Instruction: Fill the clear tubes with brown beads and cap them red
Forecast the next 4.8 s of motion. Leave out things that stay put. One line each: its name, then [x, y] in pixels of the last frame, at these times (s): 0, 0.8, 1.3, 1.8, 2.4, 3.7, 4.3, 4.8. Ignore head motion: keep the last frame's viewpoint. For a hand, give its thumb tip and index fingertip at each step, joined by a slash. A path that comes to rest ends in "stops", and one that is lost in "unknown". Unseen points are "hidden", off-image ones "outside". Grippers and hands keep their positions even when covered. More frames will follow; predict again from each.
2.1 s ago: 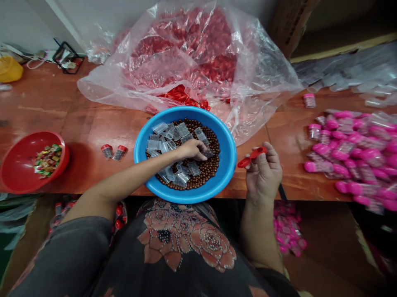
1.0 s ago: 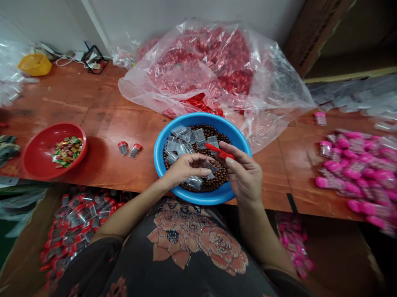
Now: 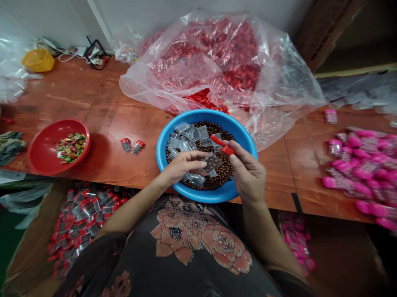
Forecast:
clear plastic tube: [213, 161] [212, 160] [209, 163] [204, 165] [200, 173] [190, 173] [147, 147] [146, 147]
red flip cap: [223, 146] [210, 151] [207, 152] [201, 154] [199, 162] [192, 162] [149, 142] [149, 141]
left hand: [209, 165]/[214, 156] [211, 165]/[214, 155] [208, 167]/[209, 156] [201, 158]/[204, 156] [188, 144]/[217, 158] [194, 147]/[196, 148] [160, 125]/[160, 124] [209, 149]/[209, 147]
right hand: [231, 157]/[232, 141] [219, 162]/[220, 147] [218, 162]/[213, 150] [196, 174]/[204, 149] [196, 181]/[201, 160] [195, 183]/[197, 152] [223, 116]/[223, 110] [234, 120]/[232, 119]

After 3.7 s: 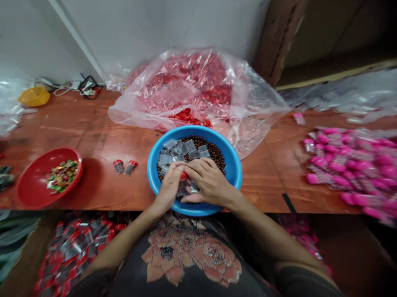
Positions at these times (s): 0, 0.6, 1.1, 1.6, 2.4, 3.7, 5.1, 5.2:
clear plastic tube: [183, 186] [140, 165] stops
red flip cap: [184, 176] [142, 160] stops
clear plastic tube: hidden hidden [199, 160] [212, 171] [222, 166] [189, 168] [187, 181] [188, 183]
red flip cap: hidden hidden hidden hidden [267, 135] [197, 162] [188, 170] [189, 174]
left hand: [180, 162]/[183, 163] [149, 144]/[149, 143] [198, 161]/[199, 158] [214, 175]/[214, 171] [223, 171]/[219, 166] [187, 174]/[192, 161] [180, 161]/[195, 164] [184, 163]/[197, 165]
right hand: [185, 197]/[183, 166] [207, 129]/[207, 124] [218, 131]/[217, 131] [221, 137]/[220, 137] [259, 137]/[262, 135] [201, 163]/[194, 158] [185, 191]/[185, 170] [184, 193]/[183, 173]

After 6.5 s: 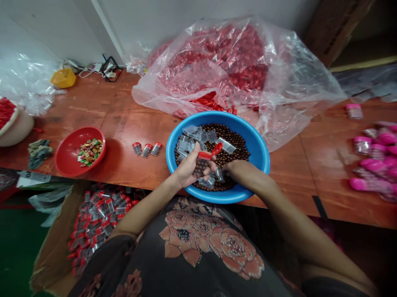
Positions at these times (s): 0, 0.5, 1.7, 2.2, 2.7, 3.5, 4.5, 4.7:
clear plastic tube: [202, 166] [209, 173] [216, 170] [177, 167] [145, 164] stops
red flip cap: [210, 153] [211, 166] [220, 161] [182, 160] [150, 159] stops
red flip cap: hidden hidden hidden hidden hidden [295, 150] [297, 165] [297, 164]
left hand: [198, 142]/[218, 156] [211, 149]/[218, 172] [224, 162]/[224, 149] unknown
right hand: [228, 170]/[226, 176] [215, 167]/[206, 157] [206, 178]/[216, 153] [266, 127]/[263, 124] [232, 112]/[231, 113] [292, 151]/[305, 143] [289, 166]/[311, 156] [285, 162]/[307, 154]

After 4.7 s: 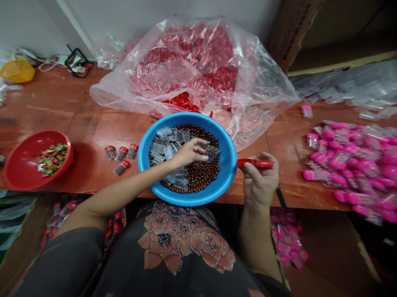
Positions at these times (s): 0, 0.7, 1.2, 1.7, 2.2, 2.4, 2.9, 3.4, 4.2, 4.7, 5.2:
clear plastic tube: [212, 153] [191, 163] [190, 163] [186, 165] [188, 166] [187, 167] [187, 170] [182, 177] [179, 176] stops
red flip cap: [254, 164] [200, 155] [205, 155] [197, 162] [194, 162] [195, 165] [187, 160] [182, 167] stops
left hand: [208, 159]/[208, 147] [189, 167]/[193, 157] [186, 171]/[190, 158] [185, 171]/[190, 157] [184, 171]/[190, 159] [184, 172]/[193, 165] [185, 166]/[188, 161] unknown
right hand: [245, 163]/[262, 155] [207, 163]/[208, 146] [212, 156]/[208, 147] [202, 159]/[197, 156] [197, 160]/[192, 158] [197, 160]/[193, 160] [182, 178]/[182, 155] [175, 181]/[177, 161] [175, 184]/[175, 158] [173, 184]/[174, 164] [172, 184]/[173, 164]

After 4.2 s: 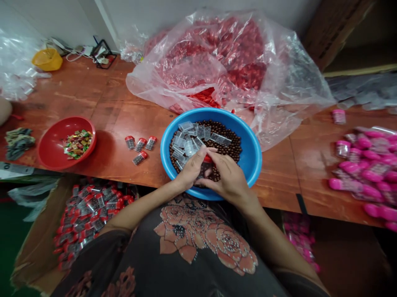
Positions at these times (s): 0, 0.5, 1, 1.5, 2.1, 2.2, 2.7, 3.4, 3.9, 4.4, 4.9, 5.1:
clear plastic tube: [206, 168] [204, 170] [204, 169] [202, 167] [207, 171] [208, 171] [204, 173] [202, 174] [132, 139] hidden hidden hidden
left hand: [205, 146]/[219, 151] [204, 149]/[219, 150] [203, 145]/[216, 147] [208, 147]/[221, 152] [208, 142]/[222, 155] [210, 144]/[218, 150] [200, 151]/[204, 141] [200, 155]/[207, 150] [139, 133]/[143, 135] [153, 146]/[148, 138] [99, 184]/[85, 173] [128, 158]/[125, 146]
right hand: [200, 176]/[205, 150] [198, 176]/[203, 156] [196, 176]/[200, 156] [217, 161]/[216, 149] [199, 183]/[209, 151] [200, 181]/[207, 151] [195, 179]/[202, 159] [192, 179]/[199, 160] [237, 146]/[255, 124] [247, 149]/[267, 134] [265, 139]/[275, 130] [256, 127]/[253, 124]

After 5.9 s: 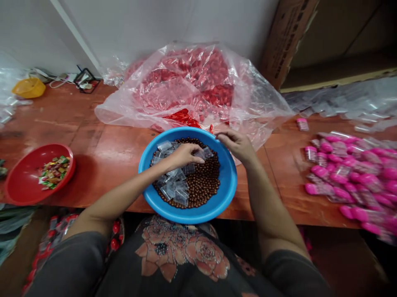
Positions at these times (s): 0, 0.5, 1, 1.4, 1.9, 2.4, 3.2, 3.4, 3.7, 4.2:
long clear plastic tube: [205, 153] [208, 156] [227, 144] hidden hidden hidden hidden hidden hidden hidden
clear plastic tube: hidden [184, 173] [193, 158] [201, 163] [208, 164] [203, 161] [190, 173] [190, 175] [188, 175] [192, 177]
red flip cap: hidden hidden hidden hidden hidden [249, 154] [195, 165] [190, 165] [185, 165] [189, 165]
left hand: [204, 162]/[205, 157] [183, 179]/[186, 173] [196, 164]/[196, 159] [202, 167]/[202, 163] [211, 169]/[210, 164] [203, 171]/[207, 158] [193, 180]/[198, 171] [192, 180]/[198, 174] stops
right hand: [216, 136]/[213, 134] [208, 153]/[205, 151] [223, 139]/[220, 141] [224, 152]/[225, 149] [227, 151]/[227, 150] [252, 156]/[254, 154] [195, 176]/[192, 158] [197, 176]/[190, 160] [193, 181]/[188, 163] [188, 181]/[190, 160]

